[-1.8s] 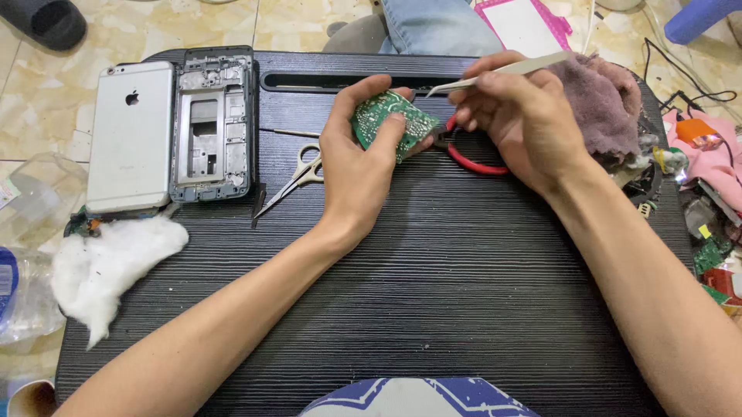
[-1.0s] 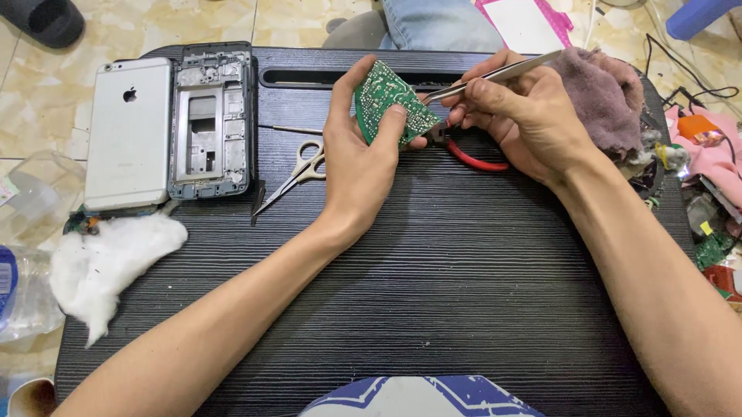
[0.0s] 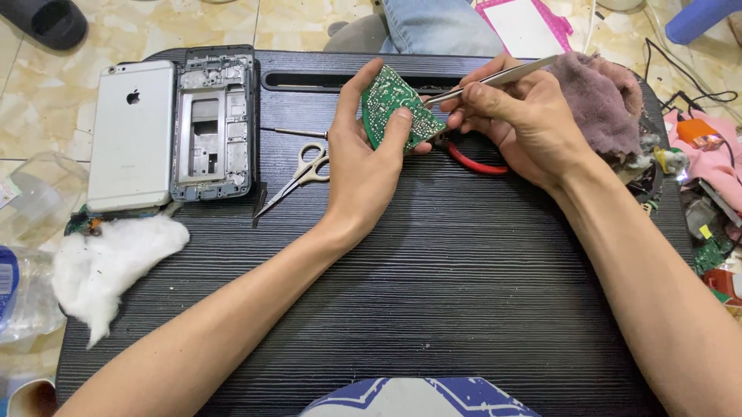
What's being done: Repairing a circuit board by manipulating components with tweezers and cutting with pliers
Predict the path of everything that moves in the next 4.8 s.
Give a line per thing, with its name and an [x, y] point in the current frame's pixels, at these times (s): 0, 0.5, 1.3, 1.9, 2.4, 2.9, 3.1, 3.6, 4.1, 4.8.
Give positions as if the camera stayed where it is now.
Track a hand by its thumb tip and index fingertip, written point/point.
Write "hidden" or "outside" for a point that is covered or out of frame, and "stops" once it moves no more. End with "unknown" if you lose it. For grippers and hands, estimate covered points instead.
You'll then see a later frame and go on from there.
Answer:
left hand: [407, 111]/[384, 62] [406, 109]/[385, 62] [401, 107]/[377, 61] [401, 106]/[375, 65] [402, 108]/[374, 67] [400, 107]/[373, 68] [400, 108]/[369, 77] [396, 109]/[378, 80] [402, 112]/[386, 81] [400, 108]/[379, 75]

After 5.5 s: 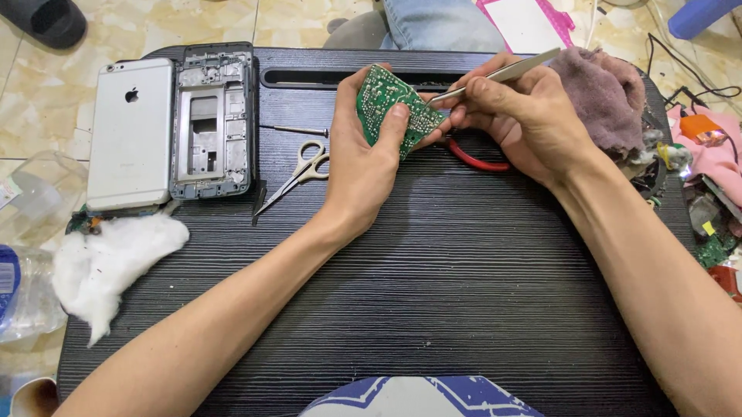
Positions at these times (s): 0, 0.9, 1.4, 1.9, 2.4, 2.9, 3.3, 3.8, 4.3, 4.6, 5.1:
green circuit board: [395, 108] [397, 111] [398, 111] [398, 110] [397, 109] [400, 111] [399, 111] [403, 115] [403, 115] [403, 114] [410, 120]
left hand: [403, 106]/[388, 71] [405, 108]/[388, 77] [405, 107]/[392, 76] [403, 107]/[388, 77] [404, 106]/[388, 76] [408, 108]/[392, 77] [402, 107]/[384, 77] [410, 109]/[400, 83] [409, 109]/[399, 81] [409, 107]/[397, 79] [416, 111]/[411, 93]
right hand: [473, 88]/[471, 87] [474, 93]/[471, 82] [476, 88]/[472, 81] [473, 92]/[468, 80] [473, 87]/[468, 78] [472, 90]/[468, 83] [471, 87]/[470, 79] [475, 90]/[469, 82] [475, 93]/[470, 85] [476, 93]/[474, 84] [487, 80]/[484, 68]

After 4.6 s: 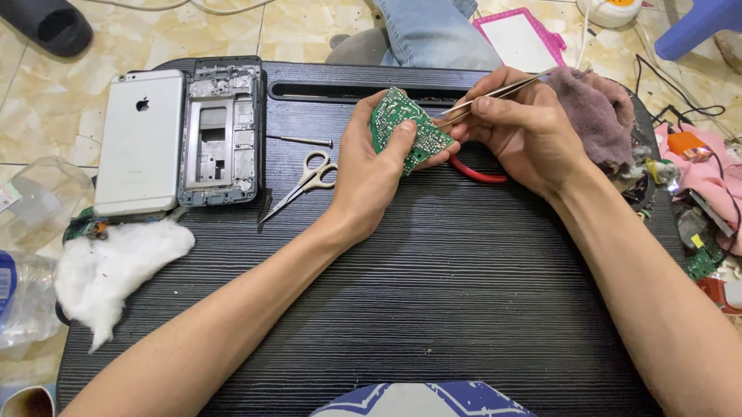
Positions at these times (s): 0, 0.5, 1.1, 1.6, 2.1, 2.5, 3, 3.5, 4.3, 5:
green circuit board: [407, 127] [414, 133] [407, 128] [412, 130] [412, 130] [412, 132] [418, 138] [395, 119] [402, 131] [404, 132]
metal tweezers: [497, 93] [505, 86] [498, 94] [499, 95] [500, 93] [500, 94] [521, 81] [501, 96] stops
left hand: [412, 121]/[401, 94] [419, 124]/[415, 107] [412, 119]/[405, 99] [416, 121]/[412, 102] [417, 120]/[412, 102] [419, 121]/[415, 107] [423, 131]/[419, 110] [395, 110]/[389, 100] [419, 117]/[386, 104] [411, 114]/[388, 106]
right hand: [476, 108]/[474, 101] [486, 96]/[483, 86] [472, 113]/[476, 100] [473, 114]/[475, 102] [477, 108]/[476, 98] [475, 111]/[474, 101] [490, 86]/[496, 77] [470, 110]/[467, 97] [466, 108]/[468, 100] [464, 112]/[468, 98]

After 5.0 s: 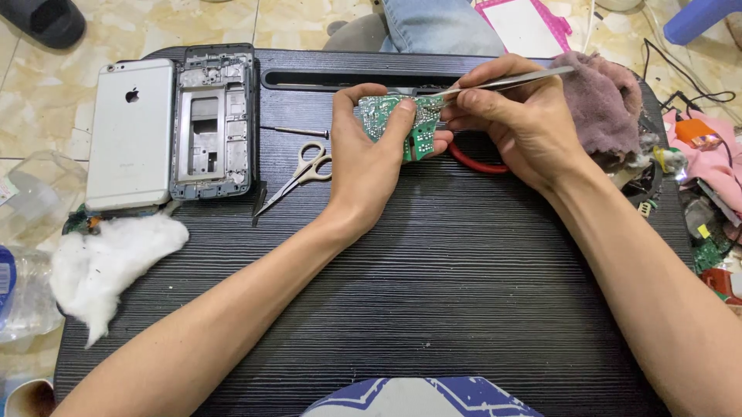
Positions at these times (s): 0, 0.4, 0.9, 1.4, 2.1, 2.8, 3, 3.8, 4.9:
left hand: [408, 102]/[385, 93] [406, 102]/[383, 93] [405, 103]/[385, 95] [401, 103]/[385, 93] [422, 118]/[389, 91] [418, 114]/[384, 92] [409, 111]/[372, 88] [419, 118]/[379, 80] [431, 124]/[393, 88]
right hand: [463, 99]/[467, 84] [463, 97]/[466, 83] [463, 96]/[467, 86] [461, 93]/[466, 83] [453, 101]/[467, 92] [469, 87]/[487, 81] [466, 97]/[490, 82] [462, 105]/[466, 100] [463, 108]/[464, 105]

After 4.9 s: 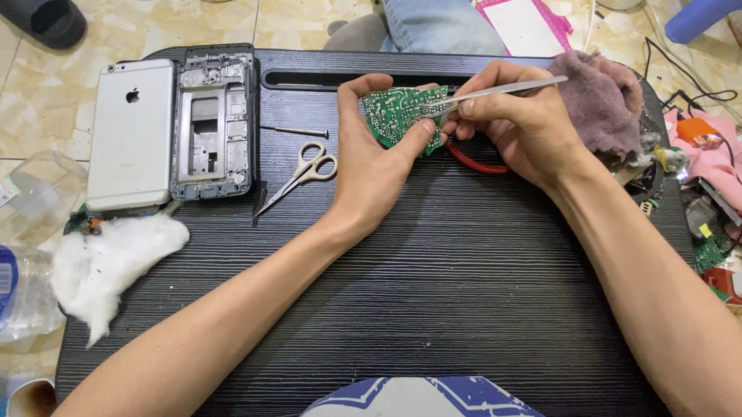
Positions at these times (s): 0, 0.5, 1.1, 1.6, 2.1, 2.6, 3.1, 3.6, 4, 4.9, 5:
left hand: [430, 124]/[393, 87] [431, 123]/[392, 85] [432, 122]/[390, 86] [420, 116]/[386, 83] [416, 112]/[386, 82] [414, 111]/[387, 84] [416, 111]/[394, 86] [418, 108]/[399, 85] [413, 107]/[402, 95] stops

